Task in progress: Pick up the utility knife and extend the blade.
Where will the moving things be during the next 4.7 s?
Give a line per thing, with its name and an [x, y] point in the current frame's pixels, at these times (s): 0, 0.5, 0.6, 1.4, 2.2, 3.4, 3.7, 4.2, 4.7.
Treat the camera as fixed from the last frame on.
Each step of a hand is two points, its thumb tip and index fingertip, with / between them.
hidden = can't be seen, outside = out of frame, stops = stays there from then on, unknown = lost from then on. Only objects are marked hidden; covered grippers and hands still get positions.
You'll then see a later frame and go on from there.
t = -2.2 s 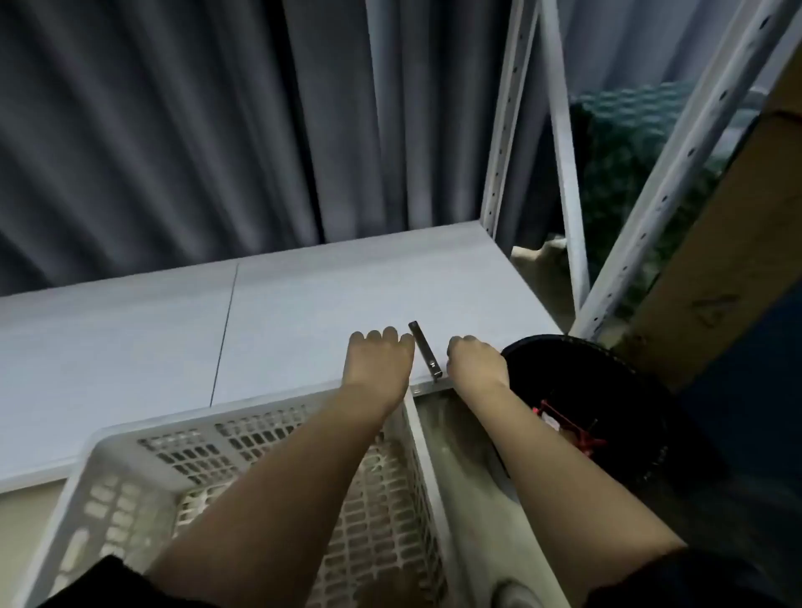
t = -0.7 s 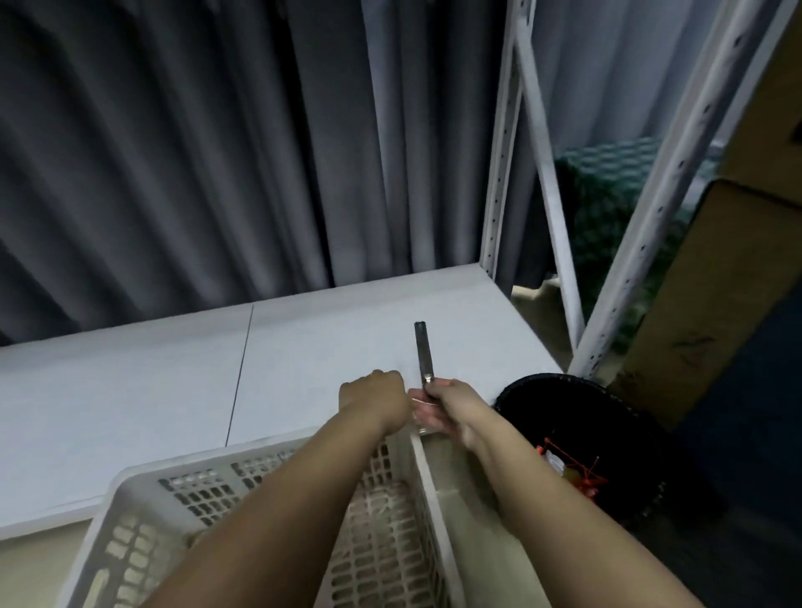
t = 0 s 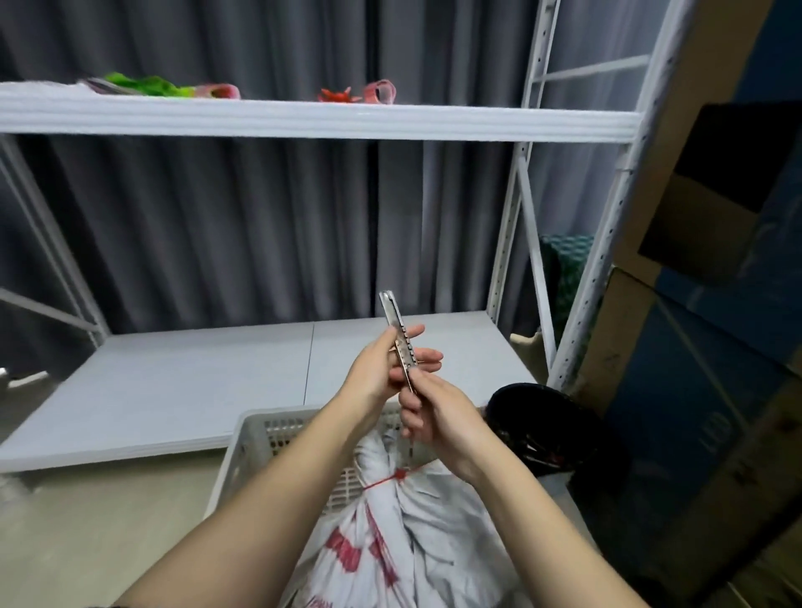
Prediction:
metal utility knife: [400, 342] [357, 412] [362, 422] [361, 450] [358, 476] [372, 499] [371, 521] [387, 517] [361, 529]
left hand: [396, 322]/[424, 330] [352, 376]/[377, 425] [363, 393]/[387, 445] [350, 414]/[387, 458] [342, 425]/[381, 443] [365, 472]/[389, 503] [367, 490]/[400, 519] [377, 496]/[414, 514] [345, 491]/[375, 505]
right hand: [406, 366]/[386, 374] [359, 449]/[346, 491] [362, 471]/[337, 492] [366, 473]/[347, 528] [371, 494]/[347, 528] [382, 528]/[358, 585] [369, 530]/[337, 540] [390, 527]/[371, 559] [349, 540]/[326, 556]

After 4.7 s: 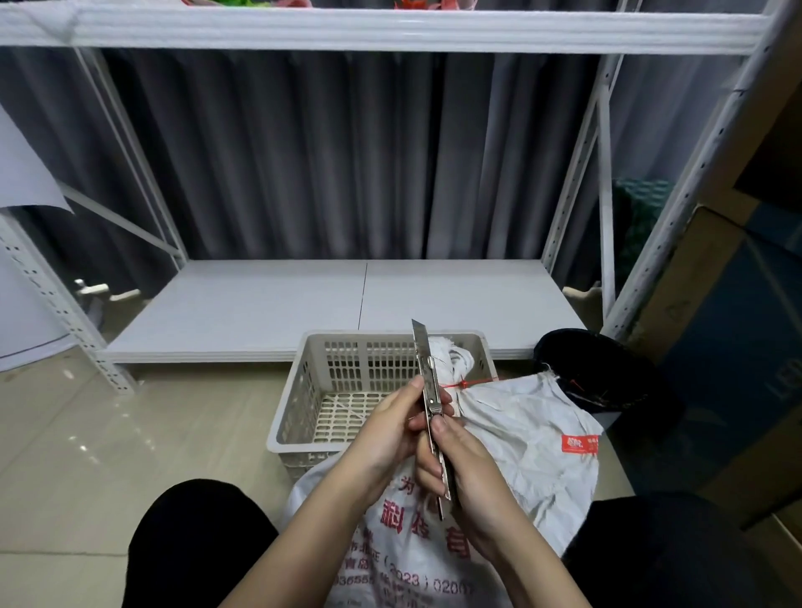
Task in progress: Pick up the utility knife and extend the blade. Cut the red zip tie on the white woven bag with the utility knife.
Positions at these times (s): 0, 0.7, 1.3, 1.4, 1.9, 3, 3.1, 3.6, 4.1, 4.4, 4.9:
metal utility knife: [434, 411] [417, 401] [511, 385] [514, 385] [486, 379] [490, 376] [499, 373] [466, 418] [471, 429] [468, 436] [473, 439]
white woven bag with red print: [432, 514] [432, 514] [445, 501] [449, 499] [448, 488] [437, 469] [439, 473] [440, 482] [443, 485] stops
left hand: [421, 379]/[445, 397] [401, 371]/[440, 386] [445, 400]/[424, 391] [470, 411]/[440, 393] [450, 393]/[420, 395] [439, 365]/[449, 375] [439, 364]/[448, 375] [441, 359]/[443, 368] [438, 360]/[438, 371] [437, 359]/[437, 371] [446, 371]/[440, 371]
right hand: [427, 413]/[405, 424] [431, 413]/[411, 440] [475, 428]/[492, 429] [469, 445]/[504, 424] [435, 433]/[477, 414] [477, 400]/[472, 398] [491, 394]/[478, 410] [461, 428]/[436, 438] [461, 444]/[447, 436] [470, 458]/[466, 439] [473, 457]/[465, 438]

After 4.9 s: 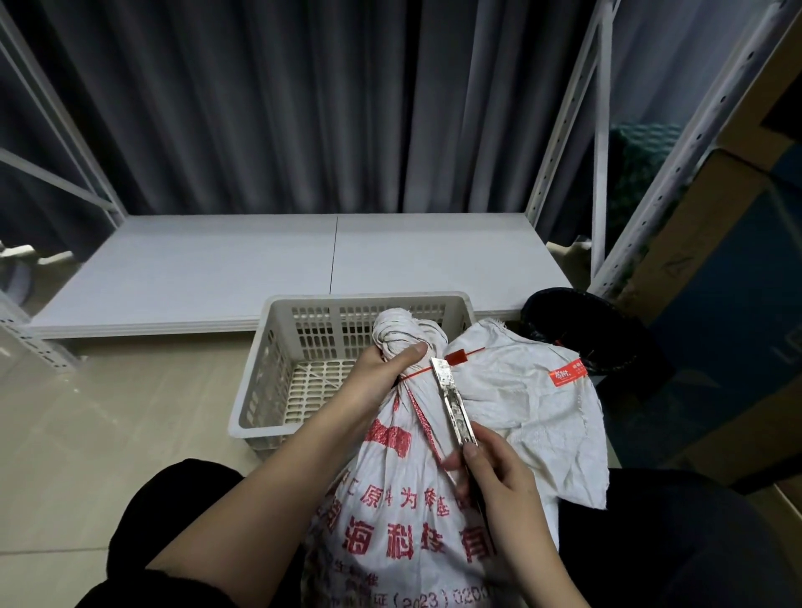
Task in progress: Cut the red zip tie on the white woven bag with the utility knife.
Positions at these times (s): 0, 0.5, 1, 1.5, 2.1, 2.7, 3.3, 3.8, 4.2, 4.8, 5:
metal utility knife: [460, 424] [461, 432] [457, 422] [445, 401] [452, 387] [447, 380] [471, 392] [509, 327] [472, 312] [444, 247] [468, 219]
red zip tie: [450, 360] [450, 360] [450, 360] [450, 360] [450, 360] [450, 360] [450, 360] [450, 360] [454, 342] [411, 269] [425, 241]
white woven bag with red print: [426, 483] [427, 485] [426, 485] [429, 484] [433, 483] [433, 476] [430, 458] [443, 456] [439, 463] [426, 447] [426, 447]
left hand: [427, 345]/[421, 344] [426, 344]/[421, 344] [427, 345]/[423, 344] [430, 333]/[425, 341] [435, 338]/[426, 342] [428, 322]/[426, 334] [387, 321]/[392, 340] [413, 318]/[401, 330] [423, 328]/[394, 331] [363, 296]/[354, 290] [382, 262]/[387, 265]
right hand: [461, 444]/[451, 423] [466, 445]/[450, 429] [467, 440]/[451, 445] [433, 409]/[448, 445] [443, 396]/[454, 430] [449, 388]/[460, 430] [479, 395]/[492, 441] [483, 338]/[478, 350] [457, 332]/[461, 346] [426, 262]/[422, 269] [451, 229]/[448, 235]

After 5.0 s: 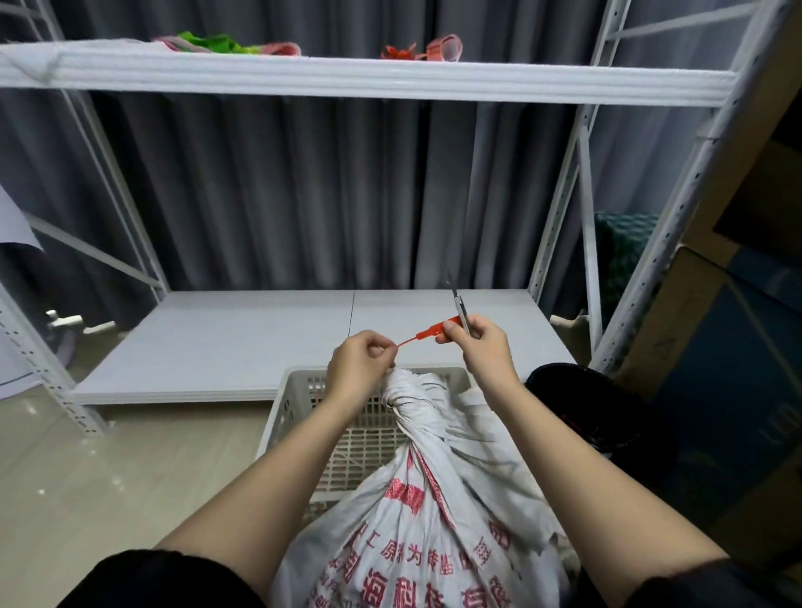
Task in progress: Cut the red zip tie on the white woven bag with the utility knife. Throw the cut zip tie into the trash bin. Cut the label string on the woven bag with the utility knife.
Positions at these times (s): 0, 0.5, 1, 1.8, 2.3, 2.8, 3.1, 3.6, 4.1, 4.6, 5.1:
metal utility knife: [462, 313] [643, 382] [623, 397] [581, 359] [521, 315] [505, 335] [518, 358] [519, 353] [532, 341] [526, 345] [539, 356]
red zip tie: [427, 332] [601, 361] [584, 394] hidden hidden hidden hidden hidden hidden hidden hidden
white woven bag with red print: [429, 516] [429, 516] [429, 516] [493, 485] [464, 493] [450, 500] [451, 507] [454, 509] [454, 515] stops
left hand: [392, 347]/[396, 350] [557, 360]/[537, 349] [577, 391]/[565, 392] [526, 387]/[517, 364] [473, 343]/[471, 320] [453, 344]/[457, 329] [468, 354]/[474, 349] [471, 346]/[469, 335] [500, 376]/[473, 371] [480, 387]/[473, 387] [491, 381]/[481, 375]
right hand: [449, 321]/[447, 326] [618, 365]/[619, 372] [610, 402]/[622, 408] [551, 378]/[562, 368] [507, 304]/[504, 316] [482, 342]/[493, 340] [491, 349]/[502, 365] [479, 362]/[500, 351] [514, 359]/[530, 349] [510, 366]/[525, 359] [544, 361]/[533, 365]

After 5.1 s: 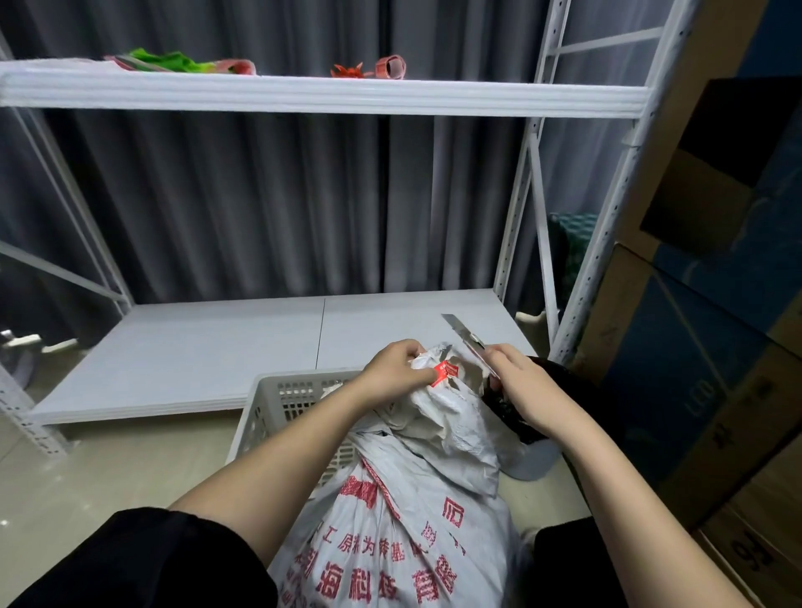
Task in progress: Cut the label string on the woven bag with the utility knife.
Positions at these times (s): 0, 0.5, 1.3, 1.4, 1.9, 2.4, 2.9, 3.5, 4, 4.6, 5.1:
metal utility knife: [476, 347] [473, 368] [467, 370] [467, 370] [470, 380] [531, 391] [562, 434] [535, 526] [527, 558] [529, 544] hidden
white woven bag with red print: [401, 499] [407, 501] [411, 501] [411, 501] [411, 502] [424, 508] [433, 501] [399, 466] [395, 459] [411, 466] [433, 491]
left hand: [437, 373]/[428, 368] [437, 362]/[425, 368] [451, 361]/[442, 359] [448, 359]/[439, 359] [442, 349]/[431, 353] [470, 389]/[468, 348] [521, 425]/[499, 404] [523, 476]/[506, 465] [522, 478]/[507, 464] [541, 445]/[525, 449] [448, 390]/[430, 359]
right hand: [479, 351]/[473, 356] [482, 376]/[477, 360] [490, 378]/[479, 361] [494, 384]/[480, 364] [505, 395]/[486, 364] [524, 390]/[520, 366] [557, 436]/[560, 424] [535, 543]/[535, 541] [525, 574]/[528, 571] [529, 484]/[523, 489] [472, 415]/[466, 409]

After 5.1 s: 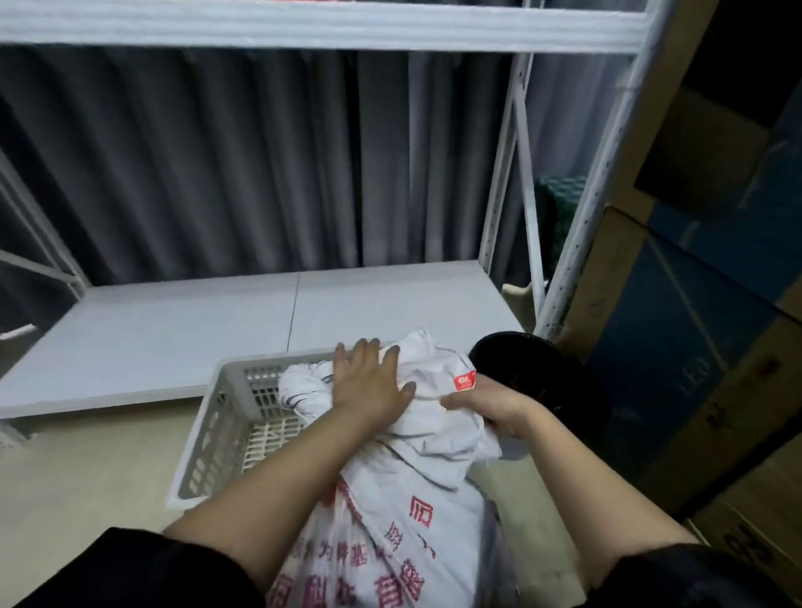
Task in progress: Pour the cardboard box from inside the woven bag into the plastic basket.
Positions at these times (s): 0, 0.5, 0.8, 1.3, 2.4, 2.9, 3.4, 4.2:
white woven bag with red print: [395, 489] [337, 461] [328, 455] [309, 482] [337, 473] [326, 496] [301, 496] [304, 525]
left hand: [412, 375]/[393, 340] [261, 329]/[272, 352] [289, 363]/[307, 389] [254, 307]/[258, 306] [327, 367]/[356, 396] [295, 409]/[285, 391] [127, 370]/[122, 388] [270, 414]/[262, 408]
right hand: [439, 402]/[434, 394] [387, 257]/[395, 262] [360, 226]/[355, 217] [283, 396]/[307, 311] [345, 357]/[338, 384] [343, 375]/[340, 389] [408, 352]/[408, 370] [300, 410]/[291, 418]

